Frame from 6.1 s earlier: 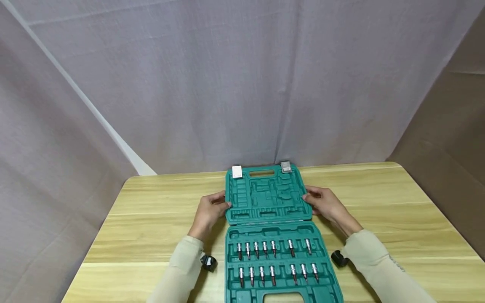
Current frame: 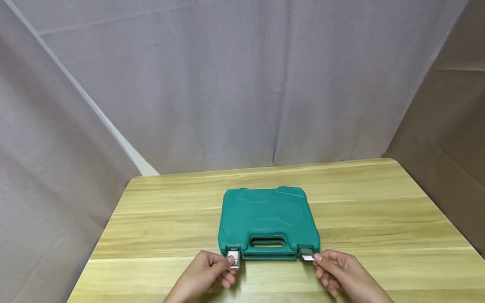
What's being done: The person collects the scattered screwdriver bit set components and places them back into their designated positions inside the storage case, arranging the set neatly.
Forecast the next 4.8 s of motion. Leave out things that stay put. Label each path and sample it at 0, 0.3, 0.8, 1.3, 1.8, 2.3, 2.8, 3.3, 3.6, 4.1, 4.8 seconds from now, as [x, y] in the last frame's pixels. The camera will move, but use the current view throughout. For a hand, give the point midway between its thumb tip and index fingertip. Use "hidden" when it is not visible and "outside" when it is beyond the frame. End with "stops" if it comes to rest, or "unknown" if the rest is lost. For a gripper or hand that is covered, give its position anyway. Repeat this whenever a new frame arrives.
left hand: [243, 265] [242, 268] [242, 279] [242, 264] [239, 259] [249, 254] [249, 236] [251, 236] [254, 239] stops
right hand: [320, 260] [317, 264] [318, 266] [314, 263] [310, 276] [308, 251] [304, 241] stops

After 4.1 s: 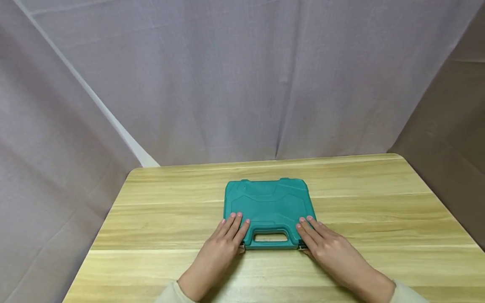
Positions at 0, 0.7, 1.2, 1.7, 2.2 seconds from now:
left hand: [256, 234] [256, 233] [259, 235] [237, 224] [234, 221]
right hand: [308, 235] [307, 236] [310, 230] [313, 224] [309, 221]

